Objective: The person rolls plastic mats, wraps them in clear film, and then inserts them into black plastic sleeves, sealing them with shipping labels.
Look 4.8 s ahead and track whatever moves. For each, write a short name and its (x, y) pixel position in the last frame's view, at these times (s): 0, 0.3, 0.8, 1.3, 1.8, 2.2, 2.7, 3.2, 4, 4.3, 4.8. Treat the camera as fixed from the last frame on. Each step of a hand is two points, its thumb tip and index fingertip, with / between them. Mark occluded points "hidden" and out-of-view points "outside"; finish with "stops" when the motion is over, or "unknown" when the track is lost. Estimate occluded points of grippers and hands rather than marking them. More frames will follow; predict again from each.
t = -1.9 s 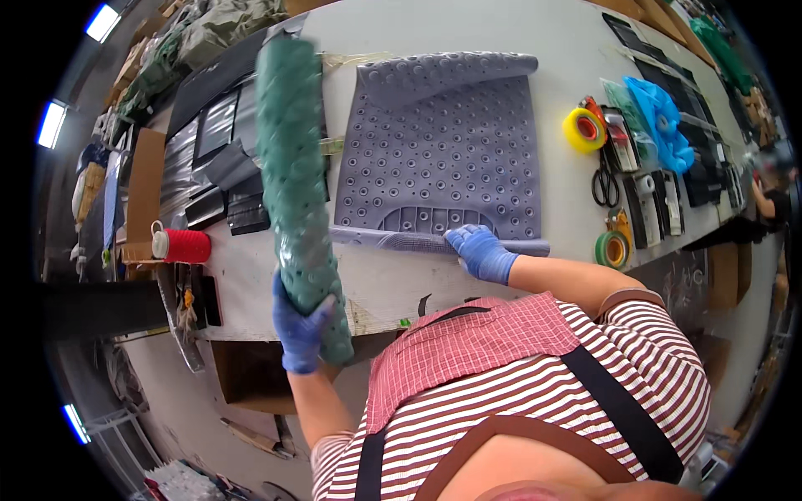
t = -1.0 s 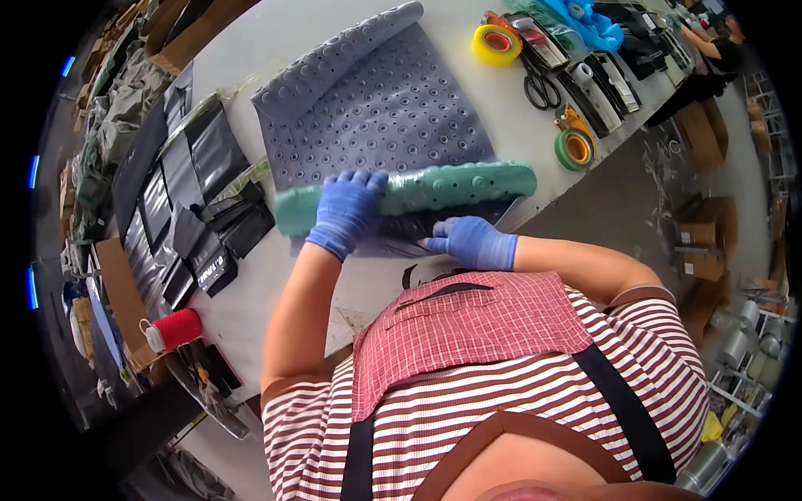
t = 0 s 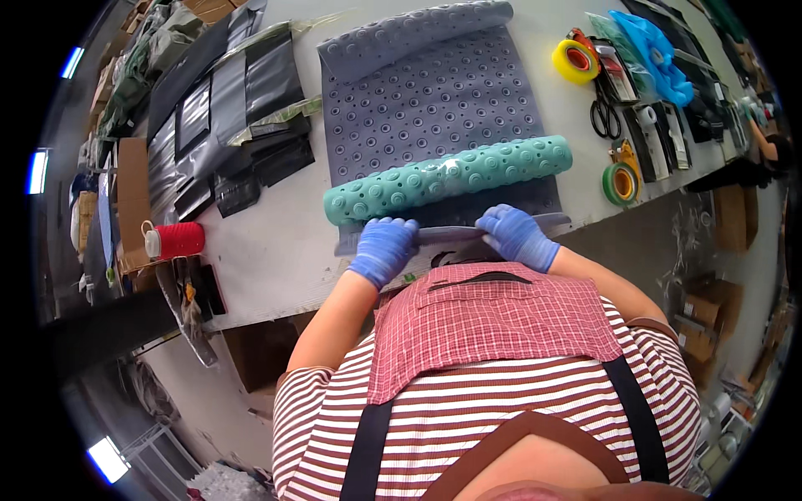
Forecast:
green rolled bath mat: (447, 177) (451, 161) (445, 160) (404, 173) (346, 197) (331, 196) hidden hidden hidden hidden hidden
gray-purple bath mat: (432, 119) (429, 117) (434, 122) (433, 122) (447, 134) (431, 137) (427, 134) (432, 150) (432, 148) (431, 140) (436, 116)
left hand: (415, 246)/(408, 236) (386, 190)/(382, 183) (326, 192)/(331, 184) (472, 203)/(479, 150) (471, 226)/(487, 181) (430, 206)/(414, 188) (322, 188)/(323, 189) (416, 256)/(408, 205) (410, 257)/(404, 202) (398, 230)/(401, 194) (396, 181)/(403, 135)
right hand: (486, 235)/(481, 227) (512, 173)/(507, 160) (540, 156)/(549, 136) (542, 167)/(546, 151) (524, 147)/(520, 137) (536, 189)/(535, 182) (550, 176)/(547, 174) (548, 183)/(557, 178) (502, 227)/(493, 202) (491, 227)/(480, 168) (447, 183)/(453, 132)

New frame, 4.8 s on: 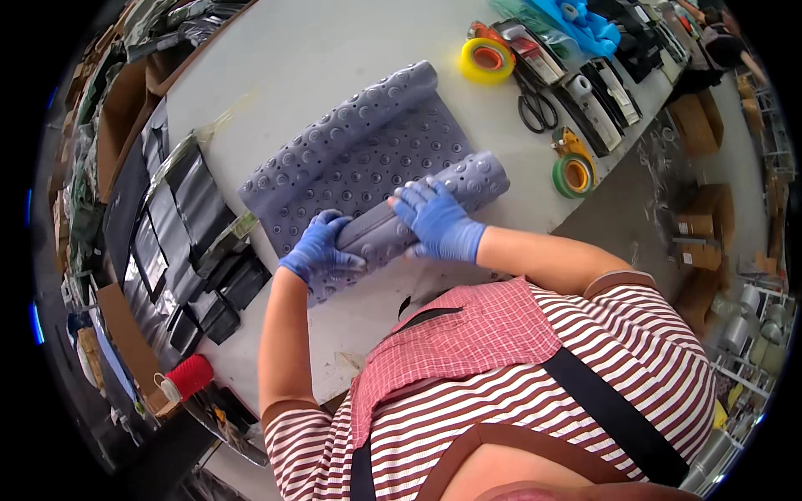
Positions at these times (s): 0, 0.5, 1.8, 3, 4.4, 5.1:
gray-purple bath mat: (373, 182) (357, 168) (370, 169) (422, 206) (409, 230) (422, 247)
small roll of clear film: (580, 86) (580, 86) (580, 86) hidden (398, 174) (449, 228)
left hand: (357, 260)/(348, 210) (357, 224)/(343, 170) (377, 209)/(352, 154) (398, 261)/(374, 208) (403, 189)/(395, 183) (389, 230)/(393, 231)
right hand: (405, 250)/(395, 194) (402, 201)/(366, 158) (369, 141)/(377, 135) (583, 80)/(582, 81) (392, 175)/(387, 176) (426, 223)/(412, 205)

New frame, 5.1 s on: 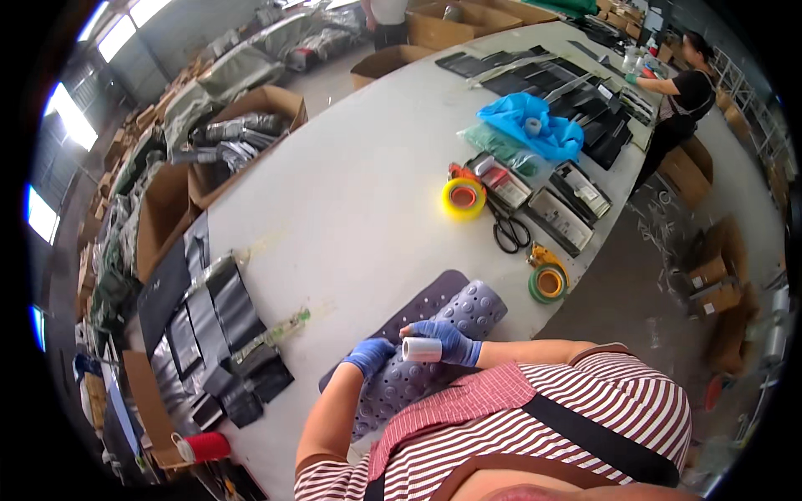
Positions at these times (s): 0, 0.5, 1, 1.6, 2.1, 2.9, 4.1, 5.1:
gray-purple bath mat: (416, 366) (393, 348) (357, 295) (415, 340) (363, 299) (363, 305) (389, 360) (413, 355)
small roll of clear film: (422, 349) (378, 327) (333, 266) (417, 367) (364, 313) (553, 207) stops
left hand: (392, 354)/(395, 355) (401, 376)/(368, 337) (359, 327)/(330, 289) (389, 379)/(370, 352) (371, 333)/(344, 294) (370, 340)/(342, 306) (367, 408)/(355, 397) (563, 435)/(555, 435)
right hand: (412, 347)/(400, 333) (381, 331)/(368, 320) (334, 271)/(329, 265) (405, 354)/(399, 362) (360, 314)/(352, 305) (551, 212)/(555, 213) (453, 260)/(458, 241) (591, 374)/(585, 372)

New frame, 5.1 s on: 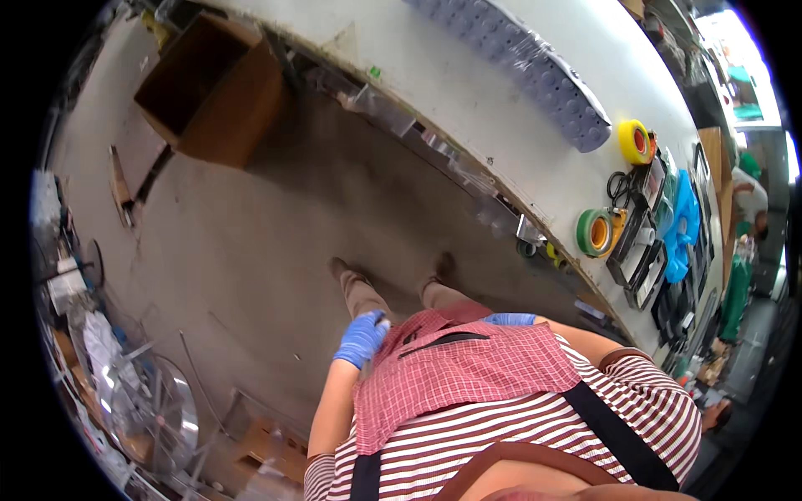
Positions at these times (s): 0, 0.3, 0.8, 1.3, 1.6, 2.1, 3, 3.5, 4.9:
clear plastic bag: hidden (538, 199) (538, 199) (538, 199) (530, 199) (534, 202) (531, 205) (519, 203) (512, 197)
left hand: (386, 320)/(381, 310) (398, 326)/(391, 317) (387, 338)/(382, 329) (386, 335)/(383, 326) (393, 339)/(389, 332) (412, 319)/(411, 314) (492, 249)/(494, 242) (526, 235)/(527, 229) (521, 244)/(523, 244)
right hand: (473, 330)/(468, 325) (502, 278)/(504, 279) (535, 231)/(538, 233) (549, 243)/(552, 241) (546, 224)/(551, 227) (549, 227)/(554, 232) (553, 227)/(553, 228) (555, 226)/(554, 226) (533, 222)/(539, 220)

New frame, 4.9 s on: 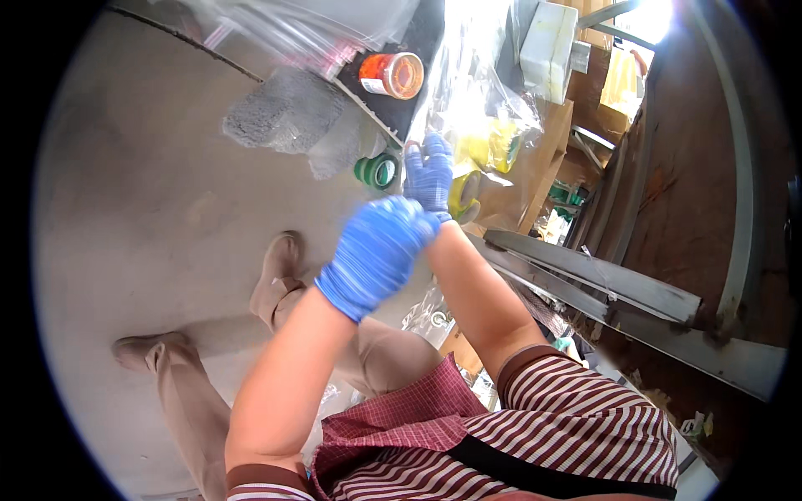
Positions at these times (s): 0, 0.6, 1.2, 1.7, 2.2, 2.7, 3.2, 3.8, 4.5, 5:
clear plastic bag: (470, 113) (510, 397) hidden hidden hidden hidden hidden hidden hidden hidden
left hand: (419, 235)/(424, 234) outside unknown
right hand: (416, 140)/(426, 132) (502, 286)/(452, 292) outside unknown

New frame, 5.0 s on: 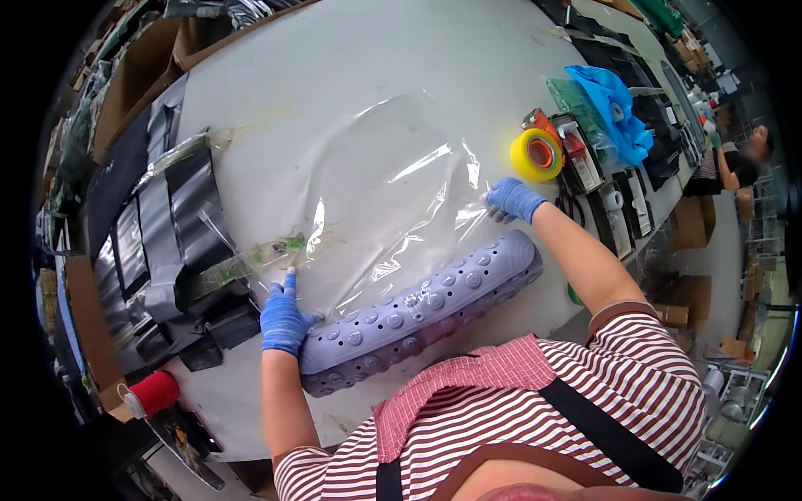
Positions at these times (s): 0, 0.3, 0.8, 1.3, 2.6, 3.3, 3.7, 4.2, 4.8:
clear plastic bag: (370, 210) (373, 201) (362, 203) (358, 187) (343, 185) (350, 185) (349, 189) (380, 189) (390, 201)
left hand: (318, 319)/(288, 265) (312, 306)/(282, 261) (292, 292)/(262, 272) (285, 264)/(244, 249) (248, 296)/(249, 287) (262, 293)/(268, 296) (266, 301)/(270, 297) (263, 309)/(265, 309) (277, 334)/(274, 330)
right hand: (481, 193)/(488, 202) (485, 187)/(485, 192) (503, 175)/(497, 170) (510, 169)/(507, 166) (509, 166)/(508, 167) (510, 164)/(509, 164) (508, 162)/(507, 163) (508, 189)/(512, 192) (515, 214)/(515, 209)

